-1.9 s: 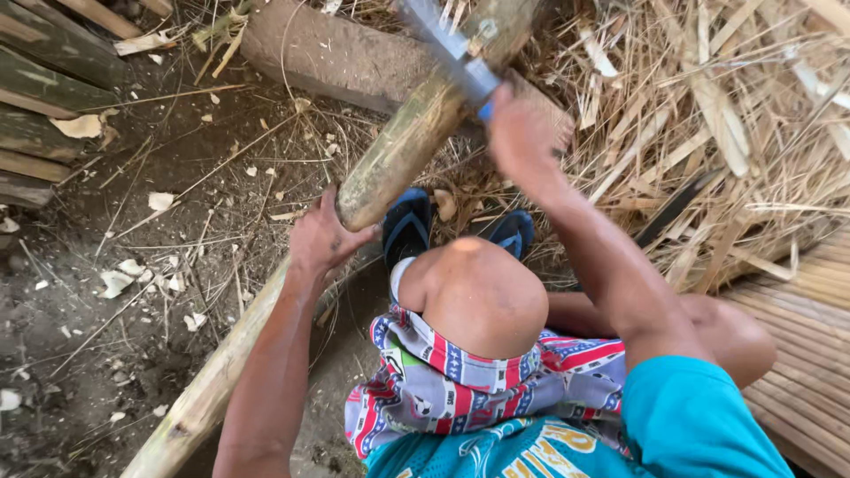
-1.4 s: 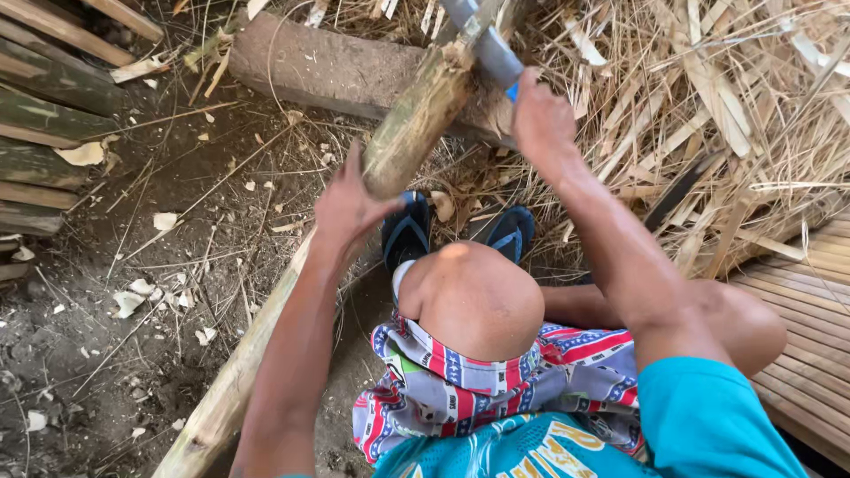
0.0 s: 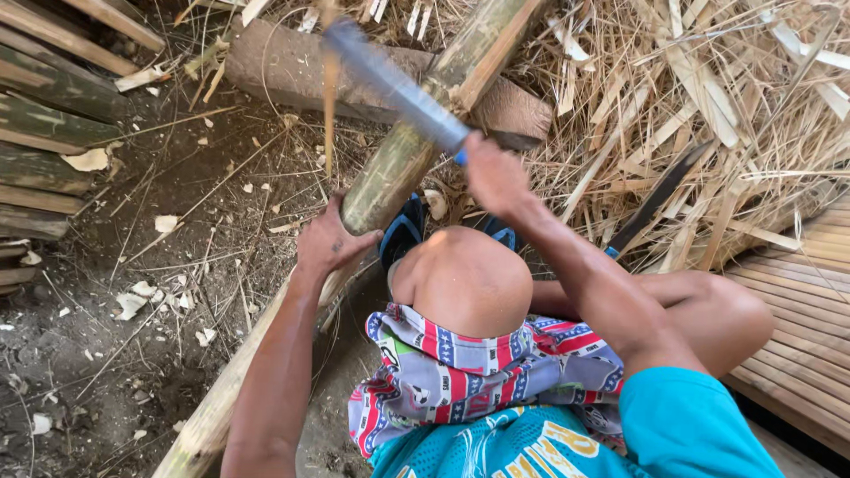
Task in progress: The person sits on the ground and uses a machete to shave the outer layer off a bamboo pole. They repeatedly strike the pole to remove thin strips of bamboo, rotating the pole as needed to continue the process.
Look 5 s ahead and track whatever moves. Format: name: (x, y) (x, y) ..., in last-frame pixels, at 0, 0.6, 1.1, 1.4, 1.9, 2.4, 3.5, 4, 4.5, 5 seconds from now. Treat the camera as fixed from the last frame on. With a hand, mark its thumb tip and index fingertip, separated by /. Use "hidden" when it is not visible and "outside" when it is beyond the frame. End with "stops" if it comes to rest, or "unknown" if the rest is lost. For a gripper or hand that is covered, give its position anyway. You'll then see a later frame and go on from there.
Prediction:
machete with blue handle: (412, 102) (406, 83) (383, 153) (493, 34) (409, 86) (518, 41) (419, 77) (508, 50) (430, 66) (442, 83)
long bamboo pole: (352, 228) (342, 223) (338, 230) (334, 233) (337, 233) (335, 244) (325, 235) (326, 238) (327, 231) (340, 241)
left hand: (378, 237)/(340, 193) (380, 232)/(330, 185) (378, 225)/(330, 187) (382, 230)/(333, 182) (384, 232)/(333, 184) (370, 248)/(334, 187) (370, 237)/(319, 194) (371, 239)/(320, 197) (365, 236)/(316, 190) (379, 244)/(334, 195)
right hand: (474, 157)/(478, 152) (475, 150)/(471, 154) (463, 163)/(464, 159) (520, 87)/(521, 76) (482, 146)/(478, 139) (548, 102)/(551, 86) (477, 132)/(480, 124) (525, 88)/(531, 84) (483, 119)/(489, 98) (485, 151)/(491, 136)

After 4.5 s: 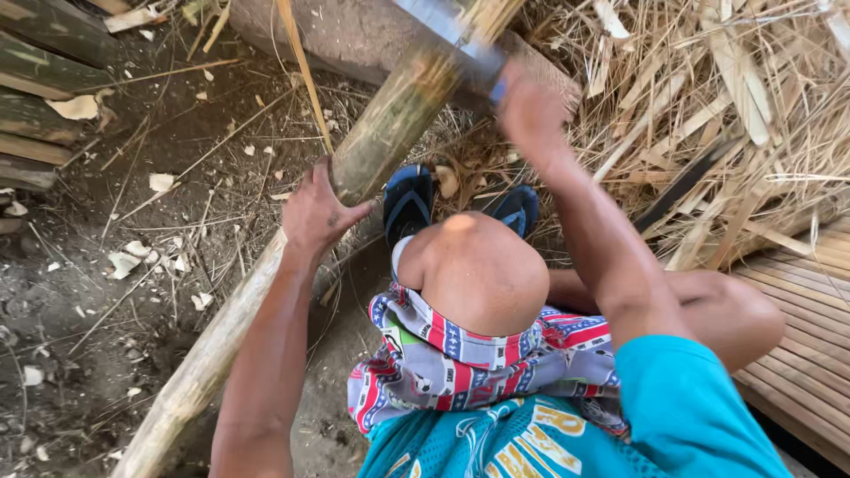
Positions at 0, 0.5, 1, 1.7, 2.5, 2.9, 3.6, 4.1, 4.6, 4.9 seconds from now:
machete with blue handle: (452, 32) (465, 53) (447, 53) (396, 161) (417, 98) (504, 28) (377, 97) (371, 96) (373, 125) (510, 4)
long bamboo pole: (332, 206) (345, 217) (345, 217) (350, 226) (355, 229) (359, 227) (337, 208) (329, 211) stops
left hand: (372, 213)/(322, 162) (386, 223)/(340, 168) (387, 214)/(343, 164) (392, 222)/(346, 172) (399, 226)/(351, 174) (402, 225)/(355, 176) (375, 210)/(330, 161) stops
right hand: (504, 95)/(513, 73) (504, 131)/(513, 115) (508, 117)/(506, 120) (483, 164)/(490, 164) (499, 137)/(500, 133) (565, 89)/(569, 86) (455, 150)/(455, 135) (467, 131)/(462, 120) (466, 127)/(459, 123) (541, 66)/(545, 50)

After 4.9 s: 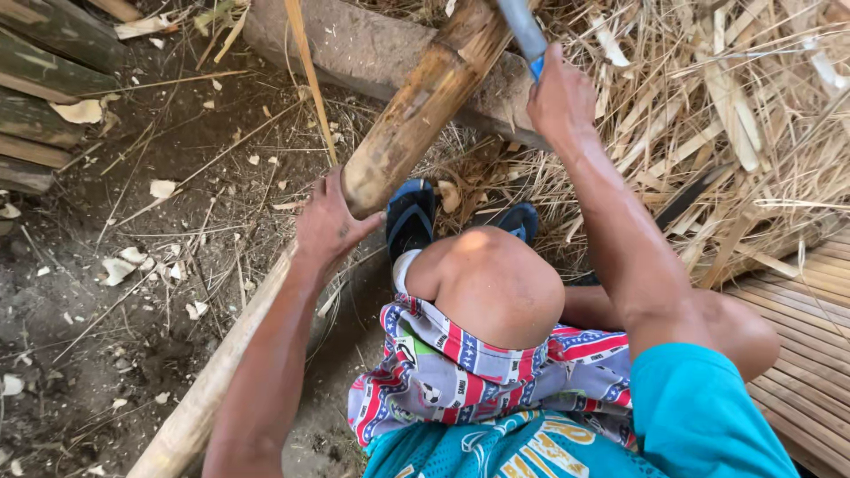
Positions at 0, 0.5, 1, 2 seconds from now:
machete with blue handle: (521, 21) (422, 86) (432, 73) (472, 52)
long bamboo pole: (340, 220) (343, 225) (351, 224) (359, 220)
left hand: (382, 219)/(333, 165) (388, 225)/(345, 180) (393, 227)/(342, 176) (397, 227)/(349, 173)
right hand: (548, 82)/(553, 67) (499, 131)/(499, 123) (513, 120)/(517, 99) (526, 103)/(526, 87)

